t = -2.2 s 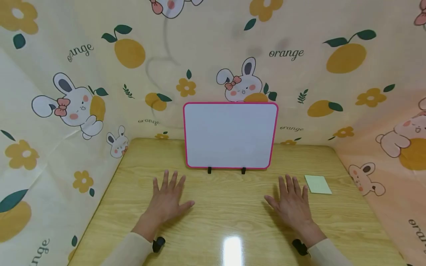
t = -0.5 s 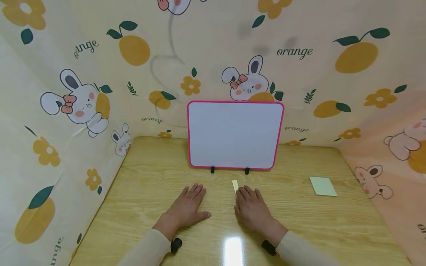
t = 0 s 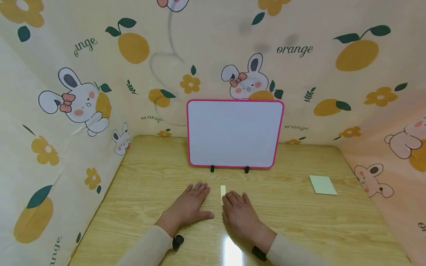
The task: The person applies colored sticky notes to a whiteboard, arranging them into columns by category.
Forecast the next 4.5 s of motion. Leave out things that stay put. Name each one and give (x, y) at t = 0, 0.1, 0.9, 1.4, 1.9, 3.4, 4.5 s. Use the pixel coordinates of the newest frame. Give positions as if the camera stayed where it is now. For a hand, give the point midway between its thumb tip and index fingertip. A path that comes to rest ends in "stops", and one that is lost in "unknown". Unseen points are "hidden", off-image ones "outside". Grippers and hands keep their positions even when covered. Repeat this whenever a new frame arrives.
narrow yellow sticky note pad: (223, 194) (221, 195) (217, 199) (217, 199) (217, 200) (217, 202) (217, 204)
right hand: (227, 204) (226, 205) (221, 210) (222, 212) (222, 208) (224, 200) (225, 200)

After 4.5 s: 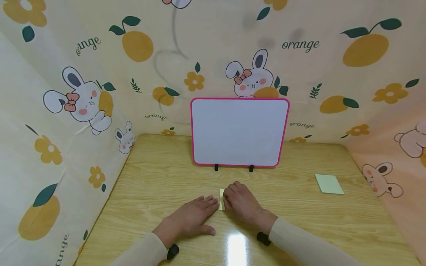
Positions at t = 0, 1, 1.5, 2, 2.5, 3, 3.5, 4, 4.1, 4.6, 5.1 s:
yellow sticky note strip: (222, 194) (224, 191) (224, 189) (225, 186) (229, 172) (230, 157) (221, 131) (218, 124) stops
right hand: (230, 199) (233, 186) (234, 183) (236, 179) (239, 174) (239, 160) (231, 137) (227, 129) (226, 129) (225, 130) (224, 132)

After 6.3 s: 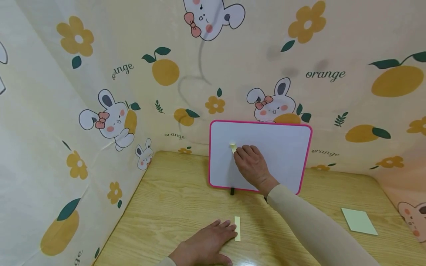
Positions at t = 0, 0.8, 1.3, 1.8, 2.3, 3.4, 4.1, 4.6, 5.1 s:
right hand: (241, 155) (241, 157) (239, 156) (233, 159) (236, 160) (237, 165) (238, 167) (238, 169) unknown

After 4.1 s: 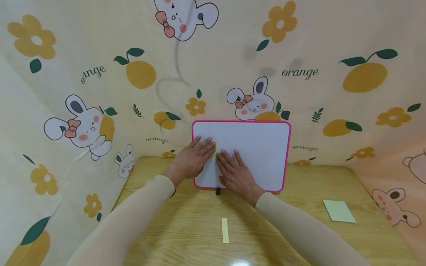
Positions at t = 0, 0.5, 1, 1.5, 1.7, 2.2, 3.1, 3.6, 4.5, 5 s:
left hand: (215, 156) (214, 156) (217, 155) (217, 157) (218, 158) (218, 156) (212, 172) (215, 209) (226, 235) (227, 237)

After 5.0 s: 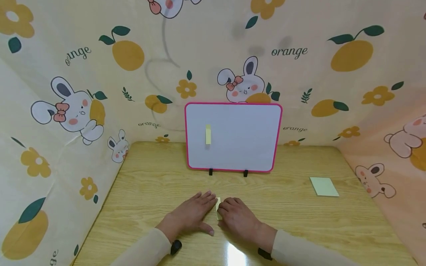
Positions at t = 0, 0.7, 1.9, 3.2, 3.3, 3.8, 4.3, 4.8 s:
right hand: (223, 218) (224, 218) (224, 209) stops

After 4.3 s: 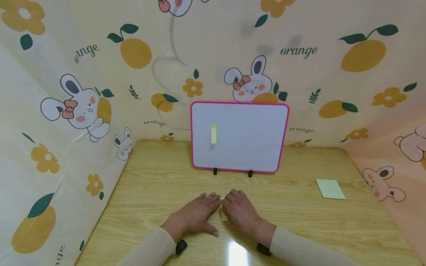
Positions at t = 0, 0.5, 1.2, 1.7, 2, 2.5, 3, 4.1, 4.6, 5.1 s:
yellow sticky note strip: hidden (222, 203) (223, 203) (224, 200) (224, 195) (222, 166) (215, 152) (212, 149) (211, 151) (213, 153)
left hand: (225, 216) (222, 217) (225, 231) stops
right hand: (227, 207) (229, 207) (229, 206) (231, 194) (231, 186) (229, 170) (221, 155) (217, 154) (216, 156) (215, 163)

